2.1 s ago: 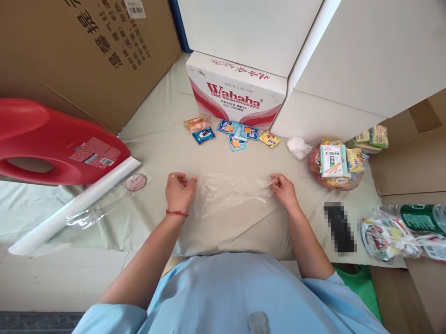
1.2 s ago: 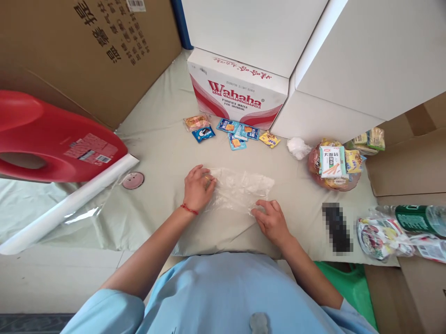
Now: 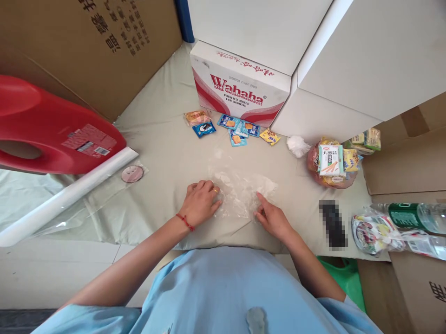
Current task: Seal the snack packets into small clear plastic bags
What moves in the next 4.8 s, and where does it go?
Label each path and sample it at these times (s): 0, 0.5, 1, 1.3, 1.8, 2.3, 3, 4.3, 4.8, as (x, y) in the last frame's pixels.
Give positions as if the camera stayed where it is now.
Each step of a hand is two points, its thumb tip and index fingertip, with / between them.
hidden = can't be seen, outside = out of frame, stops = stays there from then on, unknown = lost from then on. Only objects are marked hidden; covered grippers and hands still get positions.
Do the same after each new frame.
clear plastic wrap sheet: (240, 190) (238, 185) (237, 182) (240, 182) (245, 187) (241, 186) (245, 186) (232, 201) (237, 191)
orange-pink snack packet: (197, 117) (197, 117) (197, 117) (197, 117) (197, 117) (197, 117) (197, 117) (193, 118) (214, 125)
left hand: (219, 200)/(219, 196) (210, 206)/(215, 197) (188, 199)/(188, 192) (189, 194)/(191, 194) (211, 185)/(209, 185) (196, 181)/(196, 177) (224, 186)/(225, 172) (232, 194)/(232, 177) (231, 192)/(233, 176)
right hand: (256, 213)/(254, 194) (268, 188)/(263, 186) (209, 219)/(200, 206) (203, 217)/(195, 207) (203, 218)/(197, 208) (203, 219)/(196, 208) (224, 224)/(215, 218) (196, 122)/(193, 108) (215, 109)/(213, 108)

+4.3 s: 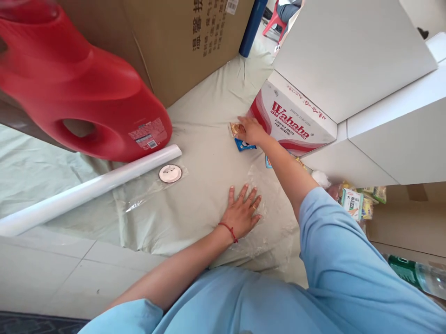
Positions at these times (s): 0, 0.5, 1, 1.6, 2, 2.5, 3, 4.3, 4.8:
clear plastic wrap sheet: (259, 223) (266, 214) (265, 224) (258, 224) (260, 221) (262, 219) (263, 220) (261, 217) (260, 216)
orange-pink snack packet: (237, 130) (275, 151) (269, 217) (263, 213) (269, 213) (269, 213) (269, 213) hidden (258, 210)
blue snack packet: (268, 162) (268, 162) (268, 162) (268, 162) (268, 162) (281, 170) (293, 177) (262, 212) (263, 212)
blue snack packet: (276, 151) (276, 151) (276, 151) (276, 151) (276, 151) (275, 152) (277, 174) (281, 175) (281, 175)
left hand: (262, 216)/(262, 198) (261, 214)/(264, 197) (256, 207)/(260, 192) (246, 202)/(247, 188) stops
right hand: (237, 134)/(238, 120) (285, 140)/(273, 134) (270, 221)/(263, 210) (266, 223)/(262, 208) (277, 171)/(278, 168) (281, 166)/(275, 163) (303, 179)/(297, 176) (261, 223)/(262, 209) (262, 221)/(261, 205)

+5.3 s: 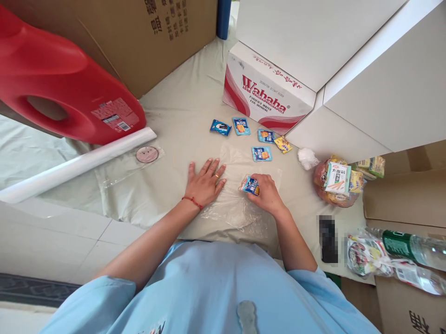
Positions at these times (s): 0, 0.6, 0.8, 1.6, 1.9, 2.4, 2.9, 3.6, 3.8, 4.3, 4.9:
clear plastic wrap sheet: (240, 190) (234, 191) (233, 191) (244, 182) (244, 177) (248, 171) (240, 173) (237, 178) (240, 181) (242, 184) (248, 190)
orange-pink snack packet: (243, 184) (230, 181) (231, 181) (232, 182) (232, 182) hidden hidden hidden hidden hidden hidden
blue snack packet: (251, 186) (237, 183) (237, 184) (244, 186) (244, 186) (242, 183) (246, 186) (242, 180) (244, 182) (240, 183) (245, 186)
left hand: (225, 180)/(227, 166) (212, 176)/(213, 163) (203, 178)/(202, 164) (208, 178)/(209, 181) (221, 161)/(221, 160) (233, 193)/(243, 189) (240, 194)/(248, 189) (233, 195)/(247, 189) (225, 192)/(235, 189) (224, 175)/(216, 172) (240, 203)/(249, 191)
right hand: (249, 193)/(249, 178) (232, 192)/(237, 176) (231, 193)/(236, 176) (259, 212)/(256, 214) (272, 186)/(268, 187) (245, 190)/(239, 186) (249, 162)/(250, 156) (242, 193)/(232, 185) (239, 194)/(229, 186) (236, 195)/(228, 192) (265, 195)/(262, 188)

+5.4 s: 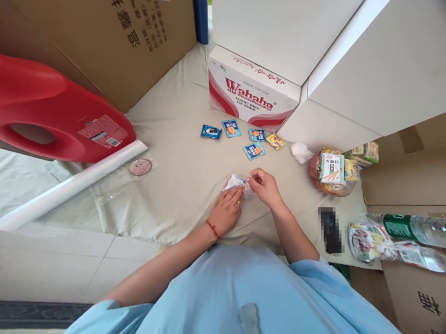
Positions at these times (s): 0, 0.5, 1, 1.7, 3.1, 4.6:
clear plastic wrap sheet: (238, 185) (228, 189) (246, 193) (285, 202) (285, 195) (279, 192)
orange-pink snack packet: hidden hidden (246, 193) (286, 202) (286, 195) (279, 192)
blue snack packet: (238, 184) hidden hidden (278, 200) (279, 196) hidden
white and green snack packet: (332, 169) (332, 169) (332, 169) (332, 169) (332, 169) (357, 180)
reddish bag of assorted snacks: (334, 174) (334, 174) (334, 174) (334, 174) (334, 174) (356, 176)
left hand: (238, 205)/(247, 192) (216, 218)/(226, 214) (226, 209)/(223, 193) (238, 208)/(232, 202) (201, 215)/(205, 210) (201, 215)/(207, 210)
right hand: (247, 179)/(249, 180) (219, 192)/(227, 181) (250, 185)/(245, 184) (293, 196)/(289, 189) (294, 186)/(290, 182) (356, 192)/(361, 190)

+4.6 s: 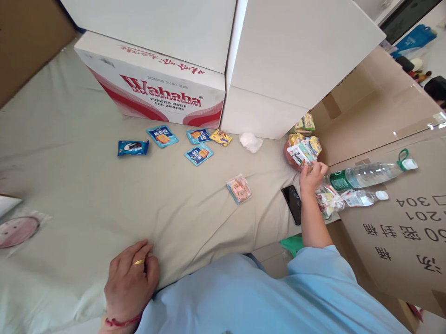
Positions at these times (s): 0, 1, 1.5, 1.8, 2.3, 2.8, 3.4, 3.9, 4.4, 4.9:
white and green snack packet: (302, 153) (300, 148) (300, 149) (301, 148) (300, 140) (299, 133) (301, 131) (303, 134) (302, 133) (305, 140)
reddish bag of assorted snacks: (301, 150) (302, 149) (302, 149) (303, 148) (302, 140) (300, 136) stops
right hand: (305, 164)/(308, 161) (296, 156)/(300, 150) (296, 162)/(302, 151) (295, 163)/(302, 151) (296, 155)/(299, 144) (295, 149)/(298, 138) (300, 135)/(306, 134) (299, 142)/(302, 138) (299, 137)/(307, 128) (295, 139)/(298, 131)

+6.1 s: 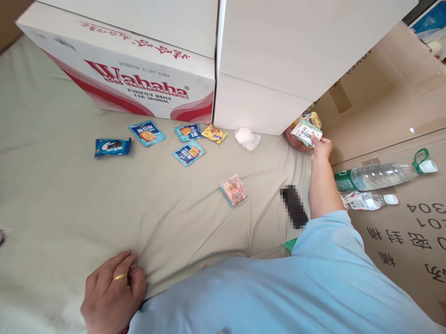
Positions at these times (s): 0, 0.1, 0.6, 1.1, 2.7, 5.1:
white and green snack packet: (306, 133) (306, 132) (289, 165) (209, 226) (199, 227) hidden
reddish bag of assorted snacks: (302, 132) (302, 132) (302, 132) (302, 132) (303, 128) (303, 120)
left hand: (134, 263)/(137, 256) (134, 262)/(137, 256) (133, 263)/(132, 253) (199, 228)/(205, 216) (183, 238)/(201, 225) unknown
right hand: (310, 133)/(315, 137) (310, 130)/(313, 135) (297, 172)/(299, 168) (223, 234)/(213, 223) (304, 141)/(305, 141) unknown

